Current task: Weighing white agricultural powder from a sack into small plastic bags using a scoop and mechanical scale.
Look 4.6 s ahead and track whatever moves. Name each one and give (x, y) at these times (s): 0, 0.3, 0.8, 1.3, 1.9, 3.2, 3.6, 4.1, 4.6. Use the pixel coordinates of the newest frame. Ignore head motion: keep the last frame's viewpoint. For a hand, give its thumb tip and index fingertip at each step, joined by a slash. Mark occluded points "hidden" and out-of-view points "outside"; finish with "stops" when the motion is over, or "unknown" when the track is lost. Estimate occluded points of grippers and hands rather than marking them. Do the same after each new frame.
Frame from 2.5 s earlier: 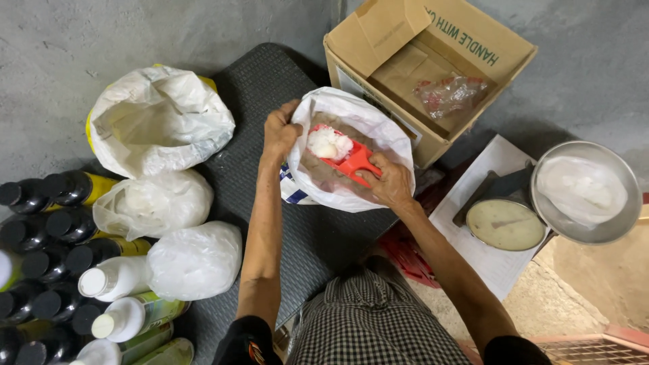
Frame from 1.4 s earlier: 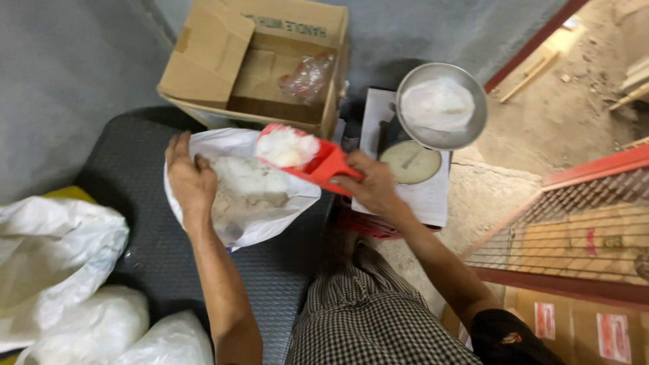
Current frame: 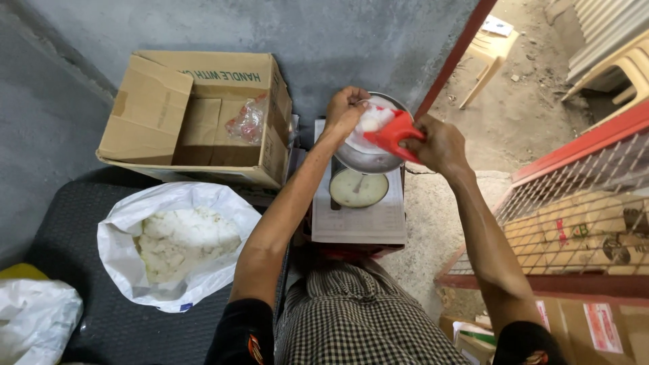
red plastic scoop: (390, 132) (399, 125) (399, 119) stops
small clear plastic bag of powder: (366, 130) (370, 129) (371, 128) (374, 127) (374, 128) (365, 129) (381, 135) (368, 126) (364, 125)
left hand: (368, 102)/(368, 96) (366, 101)/(365, 93) (359, 98)/(358, 89) (358, 95)/(358, 85) (357, 93)/(357, 85) (358, 119)/(355, 124) (374, 133)/(383, 129) (349, 128)/(351, 124) (335, 112)/(341, 111)
right hand: (404, 141)/(416, 133) (408, 134)/(419, 119) (405, 112)/(401, 106) (404, 110)/(397, 104) (408, 111)/(399, 105) (412, 128)/(416, 114) (410, 122)/(403, 107) (414, 123)/(413, 105) (419, 118)/(419, 109)

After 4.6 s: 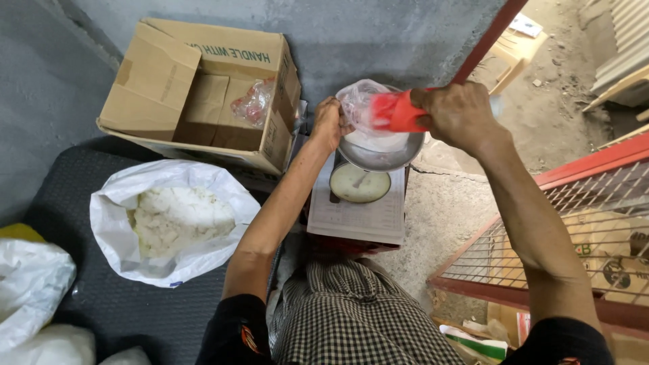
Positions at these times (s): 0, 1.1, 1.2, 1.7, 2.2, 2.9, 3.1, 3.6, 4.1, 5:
red plastic scoop: (406, 111) (417, 107) (416, 112) (360, 123) (217, 210) (227, 218) (226, 219) (203, 237) (194, 243) (222, 207)
small clear plastic bag of powder: (367, 118) (376, 110) (375, 112) (380, 106) stops
white powder sack with blue print: (172, 221) (172, 221) (172, 221) (172, 221) (142, 238) (132, 242) (149, 233) (151, 229) (162, 220) (198, 202)
left hand: (339, 101)/(345, 101) (358, 82)/(362, 83) (362, 87)/(362, 87) (291, 115)/(292, 101) (230, 258)/(216, 245) (198, 259)/(169, 240) (191, 264)/(135, 246) (170, 273)/(117, 248) (172, 268)/(122, 241) (180, 250)/(135, 229)
right hand: (422, 114)/(423, 105) (432, 123)/(446, 111) (431, 124)/(441, 110) (382, 136)/(397, 126) (233, 212)/(221, 199) (233, 211)/(229, 210) (233, 214)/(226, 213) (215, 234)/(205, 228) (196, 243)/(186, 236) (244, 215)/(251, 200)

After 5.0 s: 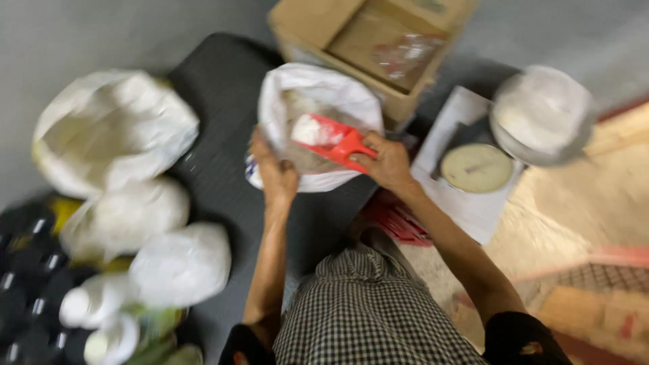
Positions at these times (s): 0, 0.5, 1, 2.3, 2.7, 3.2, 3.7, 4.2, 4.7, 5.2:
red plastic scoop: (335, 141) (509, 138) (646, 155) (596, 114) (612, 111) outside (441, 129) (305, 143) (325, 138) (325, 138)
small clear plastic bag of powder: (542, 112) (542, 112) (542, 112) (550, 116) (553, 117) (561, 103) (531, 100) (531, 100) (531, 100) (517, 103)
left hand: (283, 165)/(258, 129) (386, 132)/(386, 93) (540, 62)/(512, 47) (564, 65)/(566, 74) (558, 63)/(561, 72) (537, 66)/(537, 57) (359, 83)/(358, 70) (273, 132)/(278, 112) (319, 111)/(315, 93) (521, 77)/(493, 55)
right hand: (352, 157)/(364, 146) (530, 170)/(542, 165) outside (638, 109)/outside (637, 117)/(648, 104) outside (465, 143)/(476, 124) (302, 120)/(309, 107) (384, 105)/(394, 81) (527, 113)/(544, 118)

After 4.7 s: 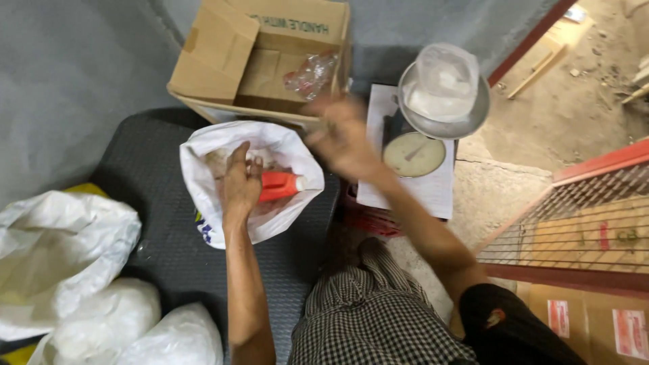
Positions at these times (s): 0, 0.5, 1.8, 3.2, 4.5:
small clear plastic bag of powder: (443, 85) (433, 87) (431, 95) (432, 99) (435, 94)
left hand: (257, 161)/(247, 145) (426, 65)/(395, 52) (397, 65)/(403, 65) (414, 71)/(413, 83) (433, 70)/(426, 73)
right hand: (313, 136)/(313, 111) (446, 92)/(463, 90) (481, 81)/(476, 74) (477, 76)/(471, 76) (433, 110)/(428, 109)

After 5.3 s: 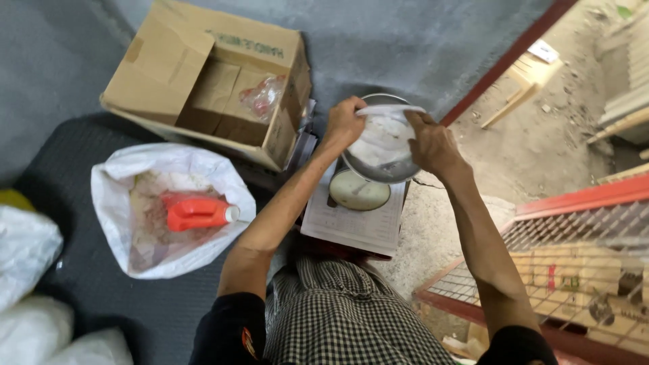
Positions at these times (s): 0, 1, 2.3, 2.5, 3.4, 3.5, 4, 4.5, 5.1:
red plastic scoop: (197, 212) (197, 212) (229, 207) (215, 207) (183, 222) (181, 222) (176, 223) (205, 210) (217, 207)
white powder sack with blue print: (170, 209) (170, 209) (175, 219) (168, 219) (159, 223) (158, 221) (161, 219) stops
left hand: (365, 114)/(365, 107) (230, 187)/(216, 174) (120, 256)/(104, 245) (115, 257)/(98, 246) (105, 258)/(87, 248) (104, 257)/(89, 248) (109, 254)/(94, 246) (120, 245)/(100, 233) (114, 246)/(93, 230)
right hand: (414, 138)/(409, 111) (273, 222)/(264, 211) (217, 217)/(212, 208) (208, 234)/(204, 212) (176, 239)/(173, 220) (175, 242)/(167, 222) (158, 247)/(155, 226) (205, 236)/(207, 214) (215, 238)/(221, 217)

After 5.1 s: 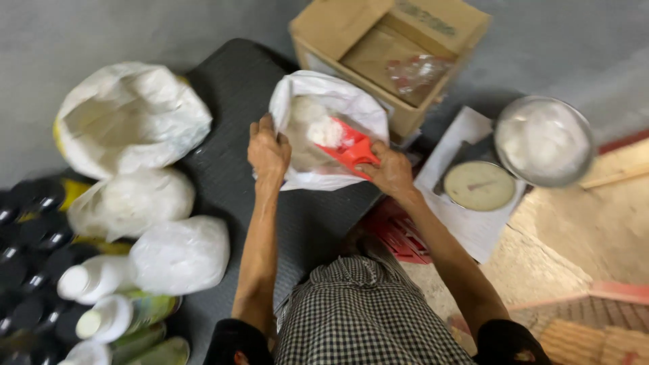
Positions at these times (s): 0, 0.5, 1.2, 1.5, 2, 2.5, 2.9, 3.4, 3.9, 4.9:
red plastic scoop: (347, 145) (455, 145) (615, 193) (593, 176) (606, 164) (614, 159) (594, 155) (614, 154) (606, 152) (546, 132)
small clear plastic bag of powder: (542, 140) (542, 140) (538, 141) (543, 150) (541, 153) (545, 152) (548, 153) (555, 153) (558, 149) (528, 164)
white powder sack with blue print: (327, 132) (331, 146) stops
left hand: (275, 137)/(266, 115) (353, 128)/(359, 110) (541, 137)/(524, 120) (548, 133)/(548, 133) (543, 124)/(543, 127) (542, 117)/(542, 118) (547, 116)/(551, 115) (546, 119)/(548, 120) (537, 116)/(539, 118) (428, 130)/(431, 113)
right hand: (357, 167)/(368, 151) (463, 183)/(486, 173) (623, 224)/(646, 222) (596, 199)/(616, 195) (631, 169)/(633, 163) (625, 160)/(624, 148) (614, 153)/(608, 145) (637, 157)/(632, 153) (634, 162)/(630, 157) (564, 158)/(586, 158)

